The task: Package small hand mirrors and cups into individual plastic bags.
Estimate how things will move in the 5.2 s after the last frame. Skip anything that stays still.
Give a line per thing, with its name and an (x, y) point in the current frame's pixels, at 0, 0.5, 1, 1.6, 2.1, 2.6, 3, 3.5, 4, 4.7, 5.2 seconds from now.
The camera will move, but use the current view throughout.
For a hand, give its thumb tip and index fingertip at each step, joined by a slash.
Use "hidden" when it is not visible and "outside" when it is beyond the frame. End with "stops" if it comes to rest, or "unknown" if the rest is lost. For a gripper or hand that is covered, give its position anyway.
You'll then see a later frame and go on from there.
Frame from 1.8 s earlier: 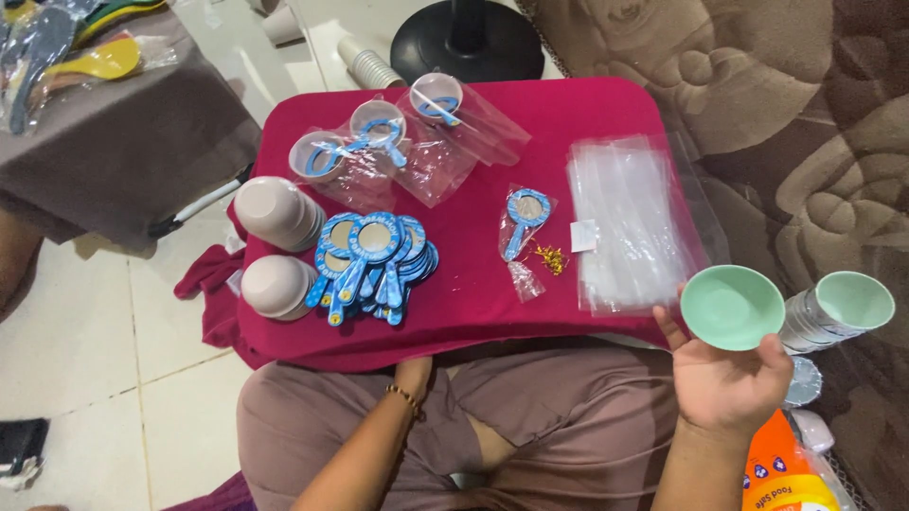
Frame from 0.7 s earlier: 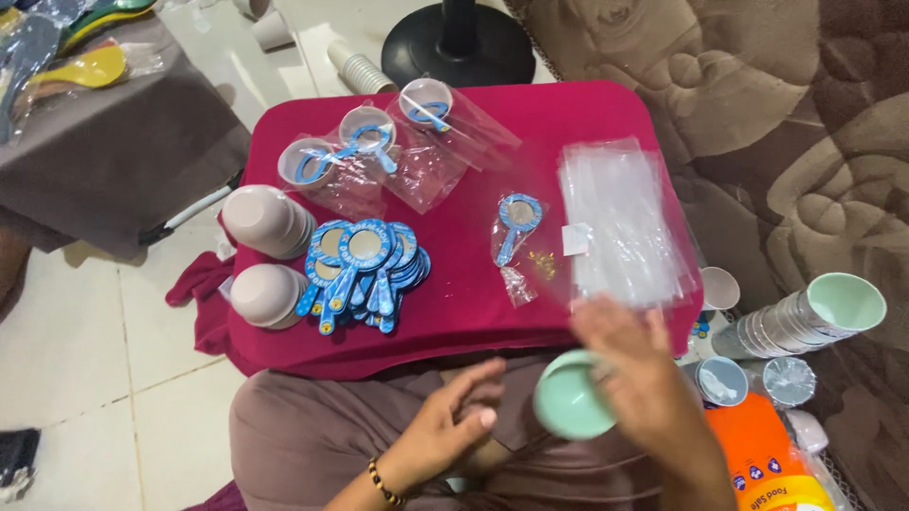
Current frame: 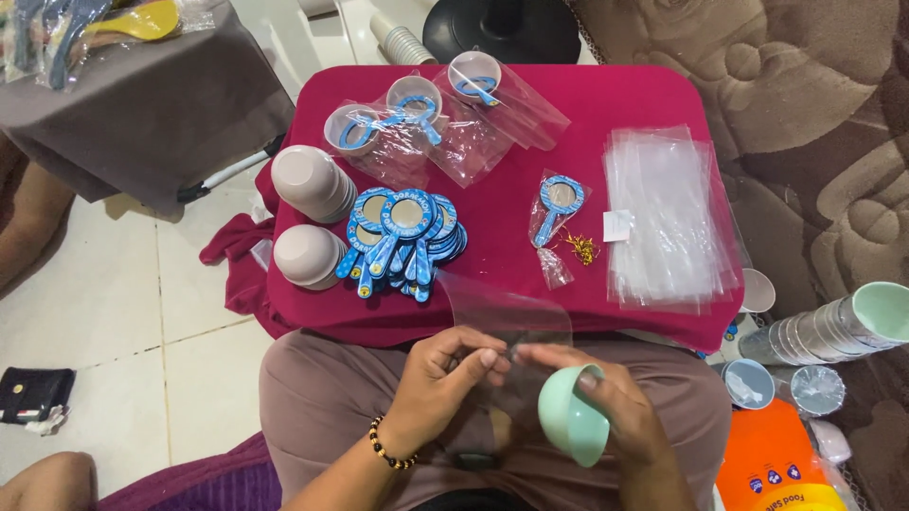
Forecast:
mint green plastic cup: (572, 413) (569, 396) (605, 459) (649, 352) (567, 357) (502, 359) (494, 362) (500, 416) (516, 414) (512, 364) (514, 403)
clear plastic bag: (508, 334) (527, 334) (511, 380) (457, 389) (492, 406) (488, 411) (484, 417) (436, 420) (481, 435) (488, 410) (481, 435)
left hand: (494, 353)/(502, 350) (503, 368)/(506, 371) (460, 336)/(475, 305) (451, 329)/(464, 325) (468, 361)/(487, 373) (463, 375)/(495, 325) (479, 371)/(488, 325) (489, 398)/(508, 350) (493, 441)/(459, 432) (488, 369)/(484, 392) (485, 414)/(518, 397)
right hand: (580, 376)/(530, 355) (591, 364)/(549, 324) (589, 422)/(552, 418) (676, 332)/(648, 288) (608, 353)/(572, 302) (532, 378)/(517, 343) (509, 399)/(487, 363) (499, 394)/(470, 365) (522, 402)/(498, 382) (536, 360)/(516, 331) (529, 384)/(495, 356)

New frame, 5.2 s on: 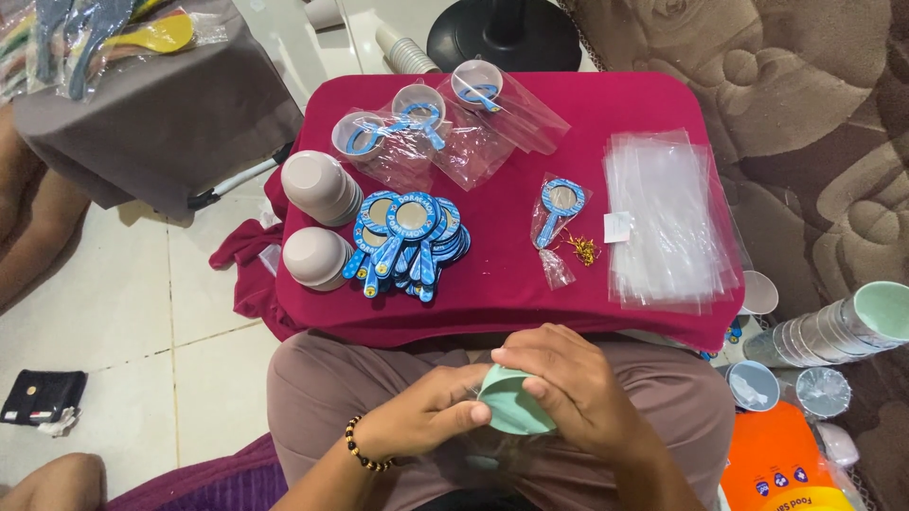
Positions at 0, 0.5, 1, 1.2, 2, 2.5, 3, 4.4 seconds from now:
mint green plastic cup: (516, 402) (535, 387) (520, 382) (526, 376) (506, 393) (511, 386) (492, 378) (445, 469)
clear plastic bag: (483, 433) (496, 446) (497, 436) (493, 431) (477, 442) (481, 443) (474, 438) (455, 459)
left hand: (487, 412)/(520, 397) (472, 377)/(516, 346) (497, 412)/(505, 339) (480, 390)/(499, 343) (471, 401)/(493, 337) (466, 377)/(493, 323) (456, 363)/(484, 309) (468, 401)/(515, 394)
right hand: (530, 382)/(497, 356) (573, 385)/(542, 349) (548, 367)/(525, 339) (549, 361)/(532, 331) (543, 393)/(517, 370) (534, 406)/(511, 340) (502, 424)/(508, 419) (499, 450)/(505, 451)

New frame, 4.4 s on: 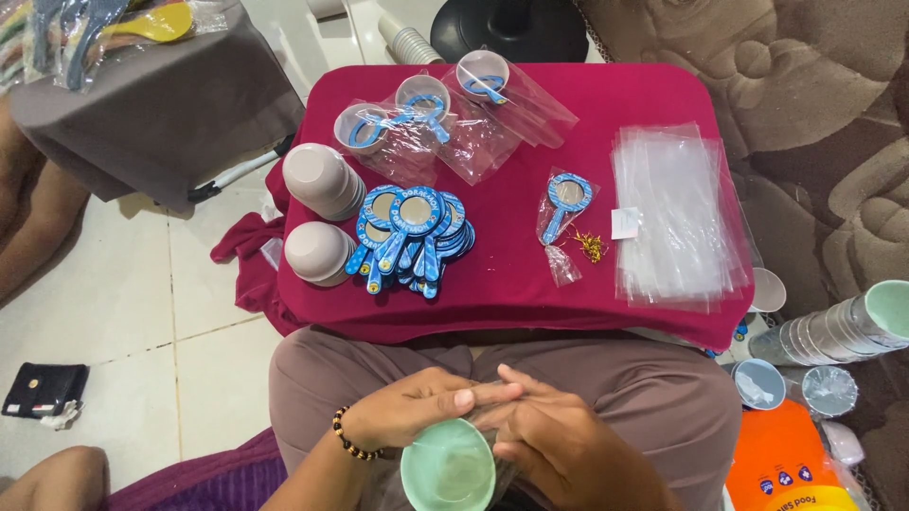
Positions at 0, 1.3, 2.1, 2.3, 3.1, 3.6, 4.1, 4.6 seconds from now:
mint green plastic cup: (447, 467) (489, 457) (436, 498) (435, 492) (471, 484) (448, 470) (428, 416) (384, 357)
clear plastic bag: (457, 457) (500, 439) (470, 456) (470, 447) (477, 444) (477, 430) (439, 373) (375, 316)
blue cartoon hand mirror: (411, 223) (411, 223) (411, 223) (411, 223) (411, 223) (411, 223) (411, 223) (428, 244)
left hand: (470, 398)/(518, 391) (467, 447)/(524, 412) (471, 485)/(515, 446) (478, 463)/(508, 408) (471, 493)/(517, 457) (451, 453)/(484, 403) (424, 410)/(443, 371) (364, 355)/(377, 305)
right hand: (502, 449)/(508, 450) (514, 437)/(512, 428) (492, 499)/(509, 485) (495, 473)/(497, 464) (482, 460)/(489, 447) (515, 408)/(500, 366) (468, 309)/(472, 306) (426, 280)/(415, 275)

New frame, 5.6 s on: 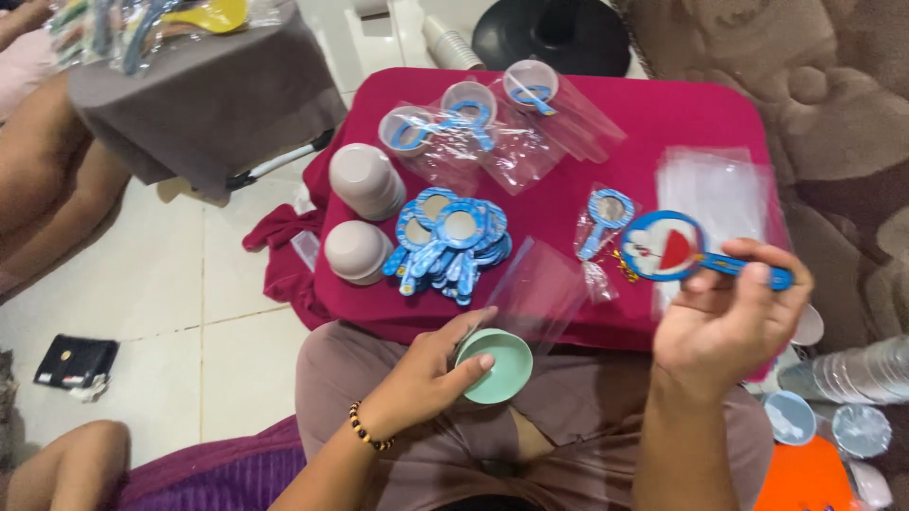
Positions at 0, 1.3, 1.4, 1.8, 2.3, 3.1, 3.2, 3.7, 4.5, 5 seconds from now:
mint green plastic cup: (494, 365) (519, 399) (519, 397) (510, 398) (523, 428) (528, 443) (527, 443) (528, 470) (527, 394) (524, 127)
clear plastic bag: (523, 319) (553, 375) (553, 372) (551, 382) (547, 406) (558, 420) (557, 420) (562, 437) (562, 394) (546, 157)
blue cartoon hand mirror: (685, 251) (577, 358) (579, 358) (542, 385) (518, 429) (518, 449) (517, 448) (521, 463) (523, 400) (525, 121)
left hand: (491, 358)/(494, 310) (518, 378)/(535, 344) (516, 378)/(534, 343) (507, 368)/(525, 342) (518, 397)/(542, 388) (548, 410)/(568, 396) (552, 414)/(561, 409) (546, 436)/(571, 392) (495, 384)/(505, 329) (480, 411)/(482, 376)
right hand: (756, 264)/(759, 261) (609, 334)/(625, 295) (611, 326)/(636, 304) (619, 378)/(565, 353) (561, 378)/(549, 376) (574, 381)/(564, 374) (580, 386)/(572, 379) (571, 412)/(585, 408) (617, 373)/(596, 355) (585, 184)/(590, 161)

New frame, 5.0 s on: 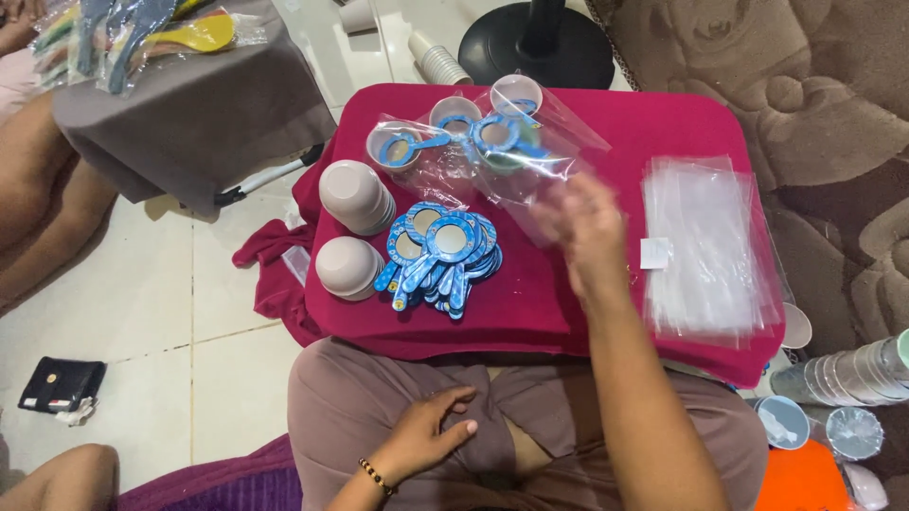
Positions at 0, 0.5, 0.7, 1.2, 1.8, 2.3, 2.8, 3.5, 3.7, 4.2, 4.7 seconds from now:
clear plastic bag: (528, 173) (517, 186) (518, 186) (525, 197) stops
blue cartoon hand mirror: (507, 139) (514, 151) (515, 151) (521, 156) stops
clear plastic bag: hidden hidden hidden (711, 241) (740, 236) (539, 327) (529, 439) (486, 449) (468, 444) (488, 427) (490, 445)
left hand: (473, 427)/(474, 391) (473, 417)/(475, 386) (473, 416)/(476, 385) (473, 413)/(475, 385) (472, 410)/(476, 383) (538, 471)/(516, 401) (494, 432)/(516, 417) (462, 443)/(460, 421) (428, 417)/(438, 412) (479, 443)/(466, 441) (480, 431)/(476, 429)
right hand: (569, 199)/(573, 175) (533, 239)/(535, 215) (531, 248)/(538, 214) (660, 264)/(668, 232) (758, 288)/(765, 267) (578, 414)/(562, 380) (560, 427)/(566, 389) (522, 439)/(521, 441) (508, 455)/(503, 436) (496, 461)/(498, 447) (509, 433)/(512, 432)

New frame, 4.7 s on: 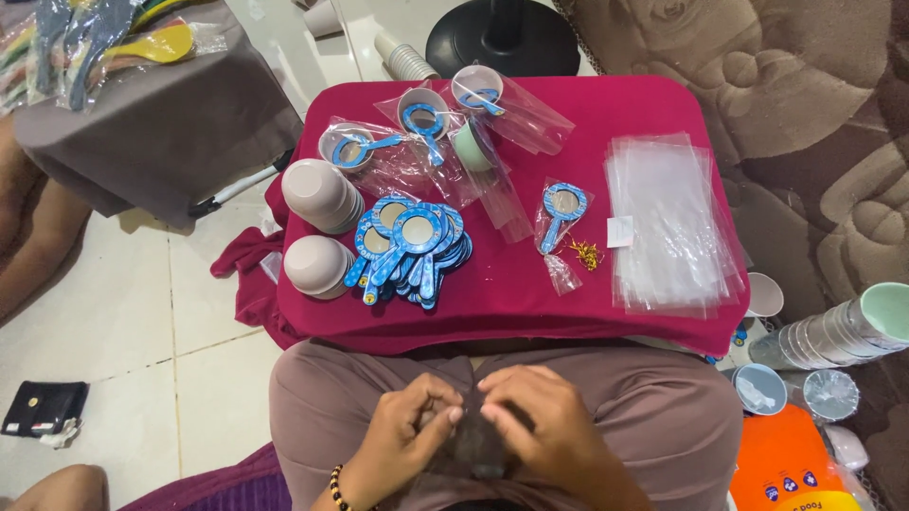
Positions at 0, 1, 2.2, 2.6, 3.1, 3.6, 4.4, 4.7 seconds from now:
clear plastic bag: (469, 423) (482, 392) (717, 202) (626, 257) (568, 324) (503, 331) (197, 276) (227, 304)
left hand: (458, 411)/(455, 409) (466, 365)/(468, 360) (505, 365)/(503, 353) (553, 392)/(548, 337) (503, 358)/(504, 366) (438, 384)/(431, 360) (129, 400)/(103, 383) (131, 414)/(125, 405)
right hand: (486, 410)/(489, 409) (499, 387)/(500, 345) (718, 262)/(719, 244) (647, 345)/(626, 323) (599, 366)/(569, 315) (523, 350)/(505, 339) (347, 298)/(333, 273) (326, 285)/(311, 254)

